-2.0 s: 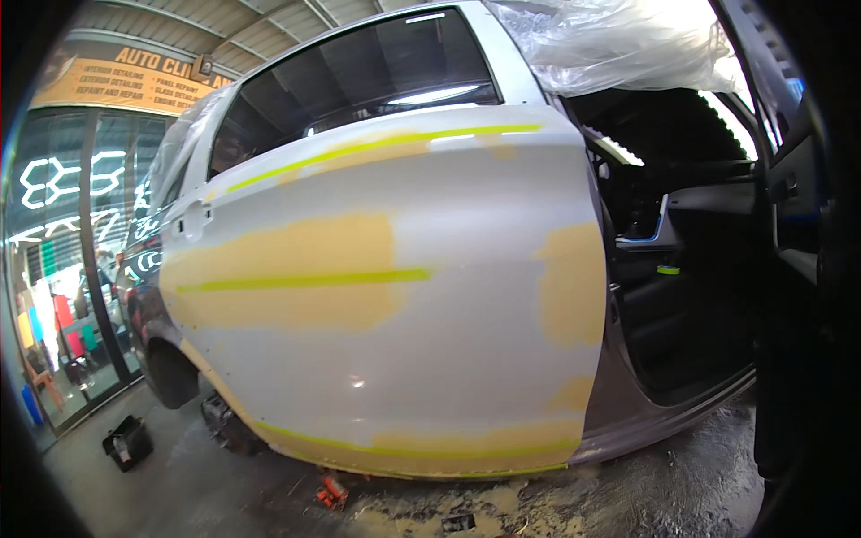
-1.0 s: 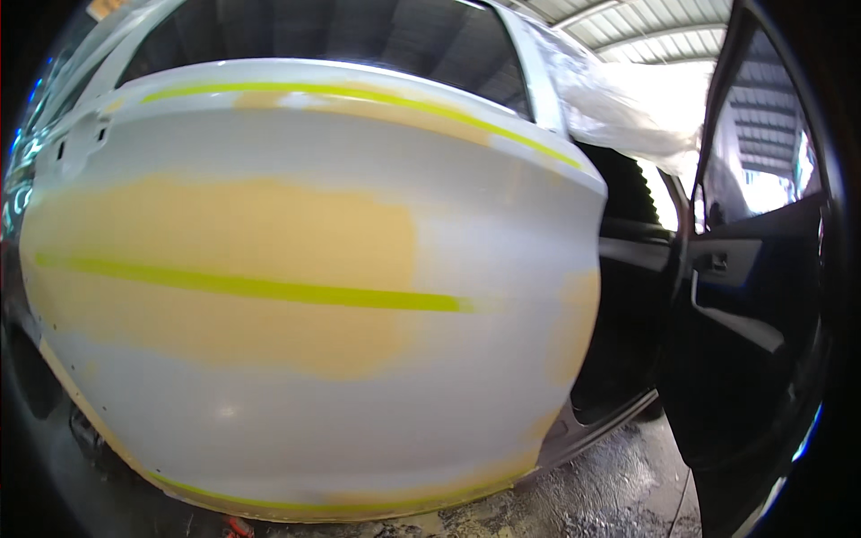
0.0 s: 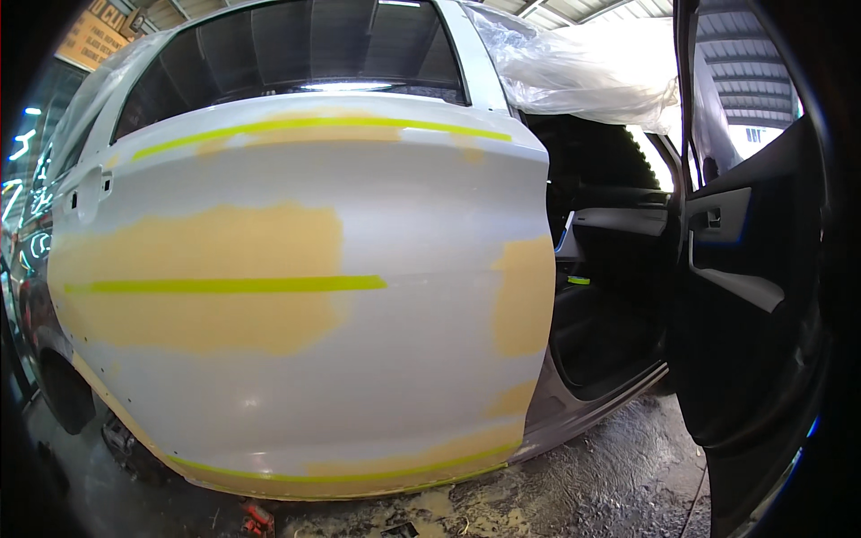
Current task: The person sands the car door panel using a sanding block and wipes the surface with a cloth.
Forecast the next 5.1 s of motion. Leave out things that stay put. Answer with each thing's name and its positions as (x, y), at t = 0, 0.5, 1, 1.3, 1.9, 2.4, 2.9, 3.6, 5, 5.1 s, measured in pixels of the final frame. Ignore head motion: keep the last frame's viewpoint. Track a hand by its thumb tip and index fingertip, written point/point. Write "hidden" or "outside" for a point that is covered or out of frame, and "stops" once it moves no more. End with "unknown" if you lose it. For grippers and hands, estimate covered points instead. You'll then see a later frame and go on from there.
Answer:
yellow sanding block with black handle: hidden hidden hidden hidden (503, 521) (522, 302) (511, 302) (511, 368) (535, 389) (534, 390)
crumpled beige cloth: hidden hidden hidden hidden (511, 309) (481, 210) (480, 207) (495, 211) stops
left hand: outside outside outside outside (486, 305)/(499, 301) (458, 225)/(476, 204) (456, 226)/(486, 208) (471, 225)/(496, 210) (465, 219)/(494, 204) (466, 218)/(495, 203)
right hand: outside outside outside outside outside/(512, 512) (519, 328)/(528, 285) (508, 323)/(512, 279) (505, 390)/(510, 356) (532, 389)/(539, 357) (531, 396)/(538, 365)

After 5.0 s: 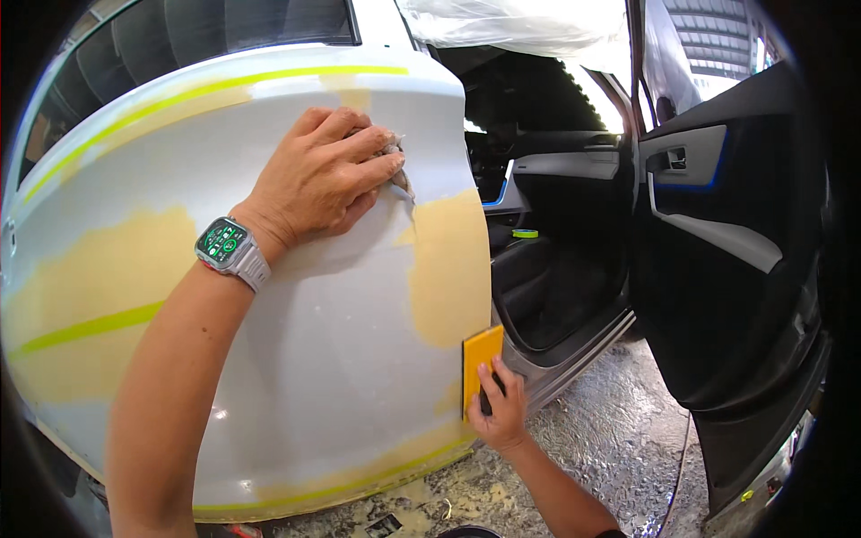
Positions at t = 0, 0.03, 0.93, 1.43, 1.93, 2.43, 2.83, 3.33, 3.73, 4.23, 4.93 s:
yellow sanding block with black handle: (483, 373) (483, 373) (449, 321) (433, 343) (431, 358) (437, 365) (447, 299) (462, 279) (467, 268) (475, 271) (438, 371)
crumpled beige cloth: (394, 161) (393, 162) (390, 163) (392, 160) (395, 160) (461, 168) (458, 144) (424, 153) (421, 157) (426, 159) (445, 155)
left hand: (359, 183)/(393, 158) (360, 182)/(394, 157) (362, 184)/(390, 162) (364, 179)/(389, 157) (366, 177)/(388, 156) (441, 175)/(453, 163) (434, 187)/(463, 151) (393, 181)/(450, 154) (389, 186)/(427, 144) (387, 189)/(429, 149) (402, 181)/(445, 144)
right hand: (480, 371)/(482, 336) (480, 379)/(482, 345) (451, 348)/(446, 304) (434, 369)/(425, 328) (429, 377)/(424, 336) (436, 385)/(433, 347) (444, 338)/(446, 286) (461, 309)/(468, 259) (470, 295)/(473, 246) (471, 298)/(476, 249) (434, 389)/(436, 350)

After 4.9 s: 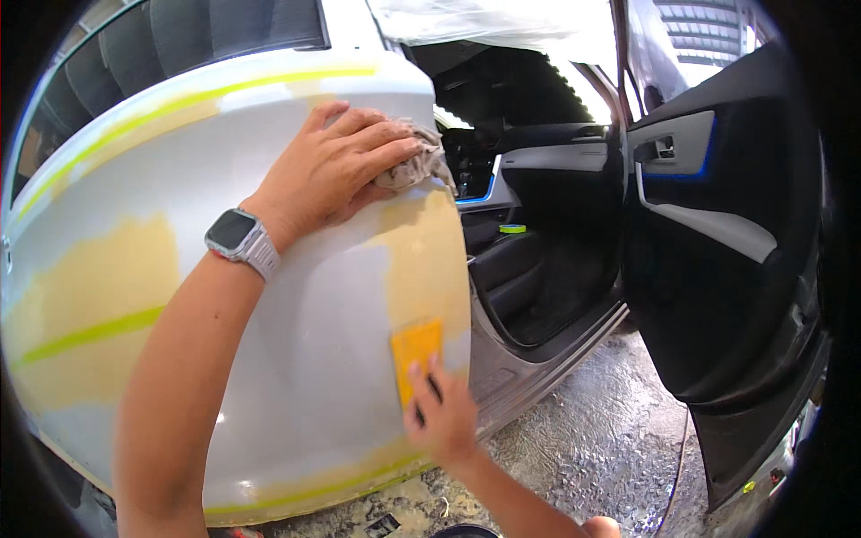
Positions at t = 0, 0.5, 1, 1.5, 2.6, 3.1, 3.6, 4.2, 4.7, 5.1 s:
yellow sanding block with black handle: (420, 371) (452, 354) (453, 350) (448, 348) (447, 351) (395, 399) (409, 390) (438, 341) (424, 346) (400, 395)
crumpled beige cloth: (413, 156) (407, 158) (405, 158) (405, 159) (396, 164) (418, 173) (433, 178) (424, 176) stops
left hand: (372, 184)/(412, 145) (365, 186)/(406, 146) (365, 184)/(406, 143) (364, 187)/(406, 144) (356, 191)/(393, 146) (391, 192)/(420, 156) (401, 199)/(429, 166) (397, 198)/(427, 162) (392, 199)/(422, 160) (390, 201)/(420, 162)
right hand: (417, 389)/(416, 351) (442, 374)/(447, 336) (446, 372)/(452, 333) (441, 371)/(446, 334) (435, 370)/(459, 326) (384, 416)/(410, 377) (409, 388)/(435, 353) (439, 344)/(462, 308) (428, 345)/(451, 309) (399, 393)/(422, 360)

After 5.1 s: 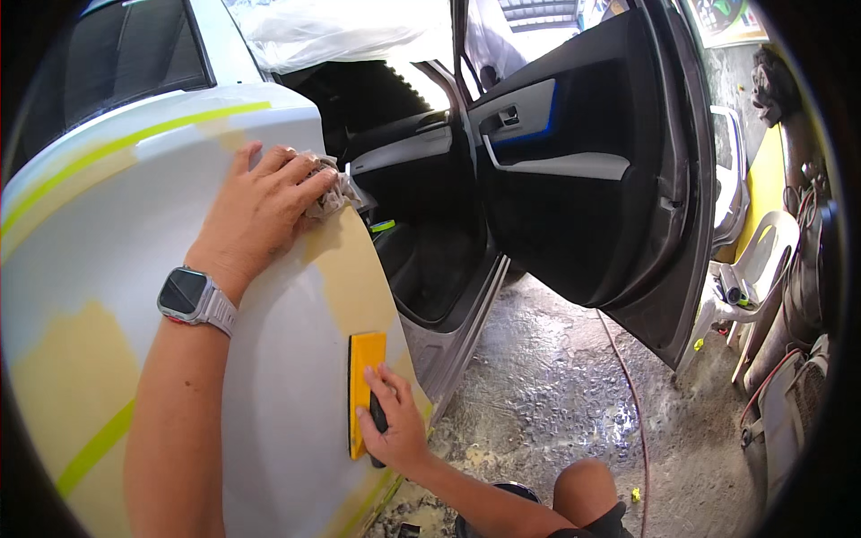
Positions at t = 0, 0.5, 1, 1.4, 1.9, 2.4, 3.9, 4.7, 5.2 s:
yellow sanding block with black handle: (369, 394) (394, 354) (399, 333) (385, 366) (379, 348) (376, 310) (382, 290) (346, 399) (318, 414)
crumpled beige cloth: (330, 188) (333, 188) (328, 187) (325, 189) (323, 187) (329, 184) (307, 171) (317, 174) (323, 180)
left hand: (304, 216)/(327, 173) (302, 214)/(329, 172) (301, 217)/(328, 172) (299, 217)/(325, 172) (299, 220)/(326, 174) (294, 208)/(321, 169) (290, 188)/(317, 166) (296, 191)/(323, 167) (289, 195)/(321, 171)
right hand: (366, 394)/(374, 354) (392, 351)/(404, 315) (396, 341)/(406, 306) (383, 368)/(395, 330) (377, 354)/(385, 312) (366, 318)/(372, 273) (375, 302)/(380, 260) (349, 407)/(348, 364) (328, 445)/(316, 402)

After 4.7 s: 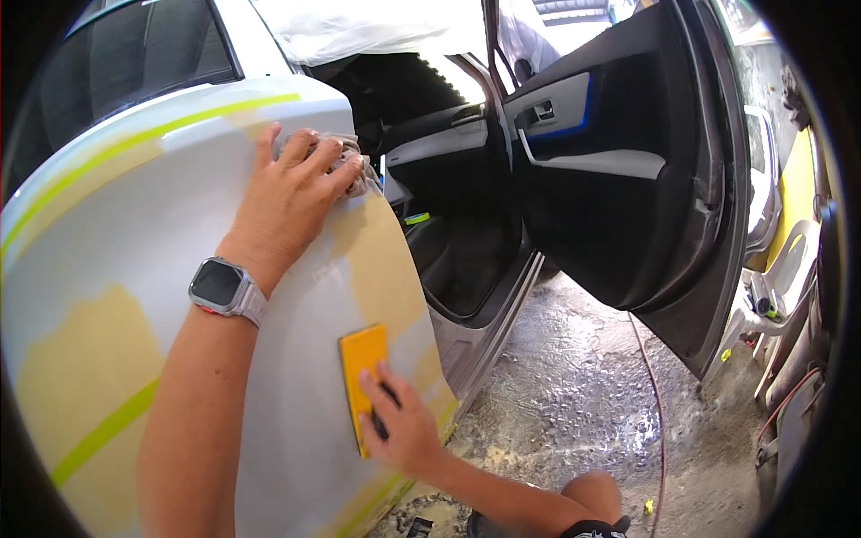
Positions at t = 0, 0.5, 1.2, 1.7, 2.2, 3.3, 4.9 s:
yellow sanding block with black handle: (367, 390) (338, 404) (413, 340) (344, 398) (357, 381) (371, 335) (374, 409)
crumpled beige cloth: (344, 164) (350, 169) (339, 169) (332, 170) (331, 168) (318, 168) (283, 153)
left hand: (322, 181)/(350, 157) (316, 185)/(347, 161) (307, 186)/(344, 156) (309, 190)/(342, 157) (302, 192)/(335, 153) (295, 198)/(327, 158) (233, 172)/(290, 136)
right hand: (370, 398)/(371, 355) (346, 435)/(337, 391) (403, 355)/(424, 312) (344, 442)/(347, 399) (353, 417)/(362, 368) (358, 378)/(377, 325) (357, 438)/(381, 390)

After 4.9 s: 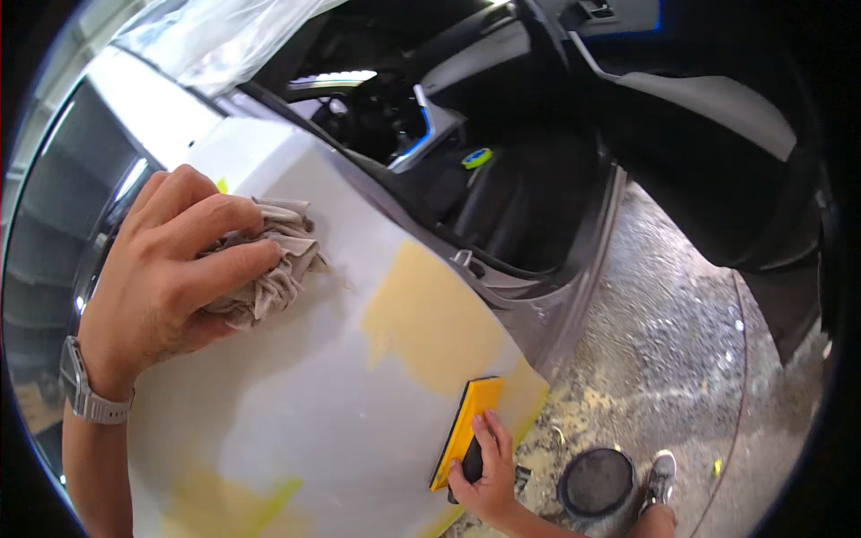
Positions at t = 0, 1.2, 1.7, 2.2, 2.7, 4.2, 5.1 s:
yellow sanding block with black handle: (465, 434) (445, 338) (433, 366) (423, 399) (438, 420) (430, 431) (425, 396)
crumpled beige cloth: (266, 262) (283, 190) (287, 204) (285, 205) (281, 204) (264, 212) (282, 211)
left hand: (228, 311)/(258, 251) (269, 246)/(291, 165) (269, 256)/(295, 181) (269, 266)/(290, 176) (253, 258)/(278, 172) (224, 276)/(256, 184) (259, 278)/(281, 191)
right hand: (451, 461)/(470, 419) (426, 363)/(455, 305) (414, 388)/(444, 335) (418, 413)/(443, 366) (439, 423)/(468, 377) (427, 437)/(457, 394) (413, 409)/(445, 358)

